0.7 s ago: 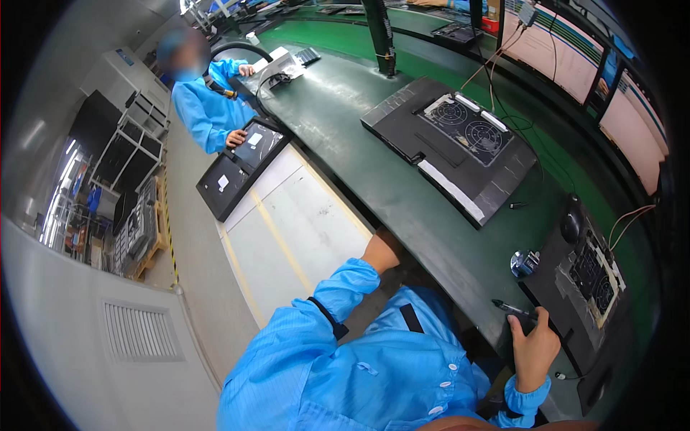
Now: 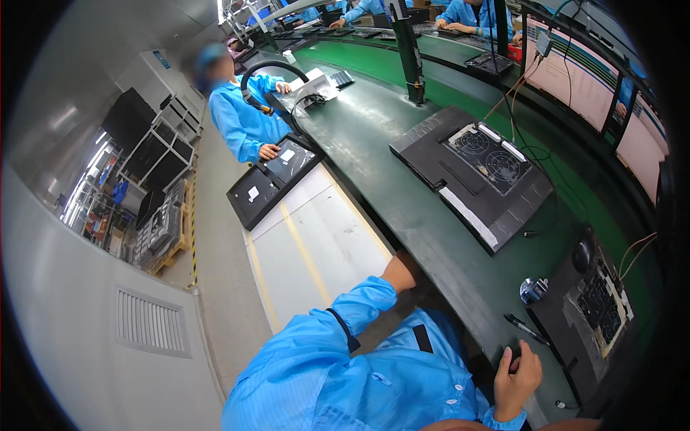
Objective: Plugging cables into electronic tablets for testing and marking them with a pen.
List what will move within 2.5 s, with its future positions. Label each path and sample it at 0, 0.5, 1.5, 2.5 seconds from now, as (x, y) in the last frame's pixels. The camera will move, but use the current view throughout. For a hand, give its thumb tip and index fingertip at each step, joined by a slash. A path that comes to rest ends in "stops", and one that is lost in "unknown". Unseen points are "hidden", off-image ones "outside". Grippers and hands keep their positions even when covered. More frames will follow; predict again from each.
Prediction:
left hand: (423, 270)/(428, 257) (423, 269)/(427, 258) (450, 312)/(460, 295) (455, 351)/(461, 339)
right hand: (510, 353)/(522, 343) (509, 350)/(520, 342) (492, 367)/(500, 362) outside

